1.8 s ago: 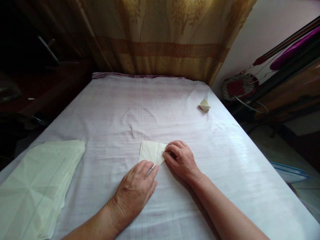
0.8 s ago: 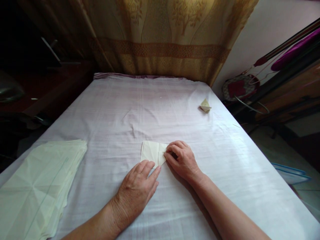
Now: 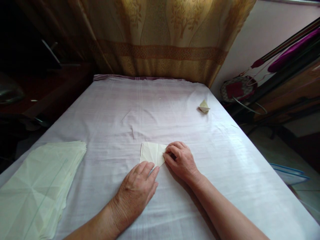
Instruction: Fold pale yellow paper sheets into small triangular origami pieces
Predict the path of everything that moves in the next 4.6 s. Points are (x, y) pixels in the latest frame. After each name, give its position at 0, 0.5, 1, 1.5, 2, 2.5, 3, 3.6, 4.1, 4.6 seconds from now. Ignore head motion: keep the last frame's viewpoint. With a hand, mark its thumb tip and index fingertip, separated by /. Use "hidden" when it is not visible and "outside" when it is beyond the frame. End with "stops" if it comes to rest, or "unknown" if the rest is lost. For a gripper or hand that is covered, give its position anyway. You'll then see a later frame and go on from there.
left hand: (155, 180)/(159, 169) (160, 182)/(160, 168) (161, 181)/(162, 166) (161, 182)/(162, 166) (161, 182)/(162, 169) (153, 178)/(155, 176) (142, 165)/(145, 158) (153, 181)/(154, 169) (147, 168)/(149, 164) (152, 177)/(159, 171)
right hand: (166, 153)/(166, 155) (166, 153)/(166, 156) (162, 158)/(166, 153) (172, 149)/(175, 147) (170, 156)/(170, 148) (172, 153)/(172, 151) (156, 170)/(157, 168) (159, 171)/(157, 174) (160, 168)/(160, 170) (161, 165)/(161, 168)

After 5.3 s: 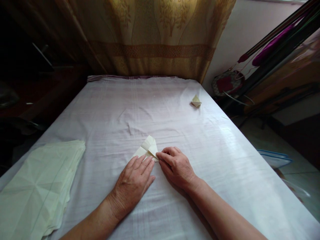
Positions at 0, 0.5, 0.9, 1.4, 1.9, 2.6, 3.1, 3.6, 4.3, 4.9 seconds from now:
left hand: (154, 174)/(155, 162) (154, 175)/(156, 161) (156, 175)/(155, 158) (158, 175)/(156, 159) (157, 175)/(155, 159) (157, 176)/(157, 160) (157, 176)/(157, 160) (156, 175)/(156, 160) (155, 179)/(157, 162) (142, 179)/(147, 164)
right hand: (161, 159)/(155, 156) (161, 159)/(155, 157) (160, 159)/(155, 157) (162, 159)/(156, 156) (161, 160)/(156, 157) (159, 159)/(157, 158) (161, 163)/(154, 160) (162, 165)/(155, 163) stops

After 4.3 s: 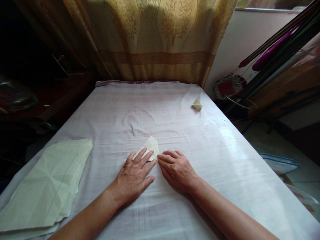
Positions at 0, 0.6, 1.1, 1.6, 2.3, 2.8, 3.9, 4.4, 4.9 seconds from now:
pale yellow folded paper sheet: (150, 149) (149, 152) (150, 151) (152, 153) (149, 152) (149, 152) (149, 151) (153, 152) (155, 153)
left hand: (156, 177)/(158, 160) (143, 176)/(148, 162) (141, 165)/(143, 158) (143, 159)/(147, 159) (147, 173)/(155, 169) (147, 174)/(152, 167) (149, 175)/(152, 162) (148, 174)/(153, 163) (151, 174)/(152, 164)
right hand: (161, 165)/(155, 162) (161, 165)/(156, 162) (159, 165)/(155, 164) (155, 174)/(152, 173) (157, 161)/(152, 154) (157, 159)/(153, 153) (154, 164)/(149, 158) (164, 154)/(161, 141) (168, 150)/(164, 141)

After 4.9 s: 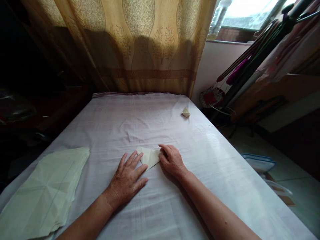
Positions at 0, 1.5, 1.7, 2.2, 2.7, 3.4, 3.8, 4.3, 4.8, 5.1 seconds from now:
pale yellow folded paper sheet: (150, 157) (154, 158) (154, 159) (151, 161) (154, 165) (152, 164) stops
left hand: (146, 178)/(148, 168) (149, 166)/(150, 165) (151, 170)/(150, 165) (151, 175)/(152, 173) (147, 178)/(151, 175) (145, 172)/(147, 175) (147, 178)/(149, 167) (147, 176)/(151, 170) (143, 168)/(144, 171) (142, 165)/(141, 169)
right hand: (162, 154)/(158, 146) (166, 161)/(158, 160) (163, 163)/(158, 163) (153, 171)/(153, 174) (166, 164)/(161, 164) (162, 167)/(158, 166) (159, 165)/(157, 167) (160, 168)/(155, 168) (158, 164)/(158, 166) (161, 159)/(163, 164)

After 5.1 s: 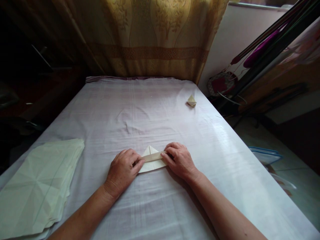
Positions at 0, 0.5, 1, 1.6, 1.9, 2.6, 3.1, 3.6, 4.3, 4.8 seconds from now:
left hand: (142, 159)/(140, 163) (142, 158)/(136, 164) (141, 159)/(135, 164) (139, 158)/(138, 155) (138, 158)/(139, 159) (150, 158)/(142, 155) (147, 158)/(141, 157) (143, 162)/(146, 161) (145, 166)/(146, 167) (143, 159)/(142, 160)
right hand: (162, 153)/(165, 158) (162, 152)/(166, 158) (162, 152)/(166, 158) (162, 152)/(166, 156) (162, 153)/(162, 155) (160, 155)/(163, 155) (165, 154)/(166, 154) (169, 159)/(165, 158) (167, 159)/(165, 160) (167, 155)/(167, 159)

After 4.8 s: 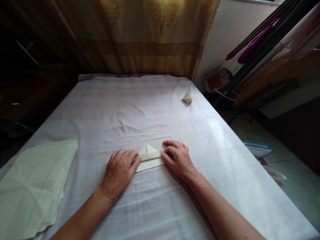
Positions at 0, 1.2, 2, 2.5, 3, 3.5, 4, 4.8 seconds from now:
pale yellow folded paper sheet: (149, 157) (152, 157) (149, 159) (147, 159) (151, 159) (153, 161) (149, 147) (142, 159)
left hand: (139, 158)/(138, 159) (140, 160)/(150, 160) (141, 165)/(147, 162) (122, 169)/(136, 164) (142, 157)/(144, 155) (153, 158)/(153, 153) (148, 138)/(147, 139) (130, 168)/(133, 167)
right hand: (163, 153)/(164, 157) (165, 151)/(161, 153) (158, 166)/(153, 158) (165, 162)/(161, 155) (166, 162)/(165, 156) (165, 163)/(164, 155) (153, 159)/(156, 141) (152, 163)/(151, 164)

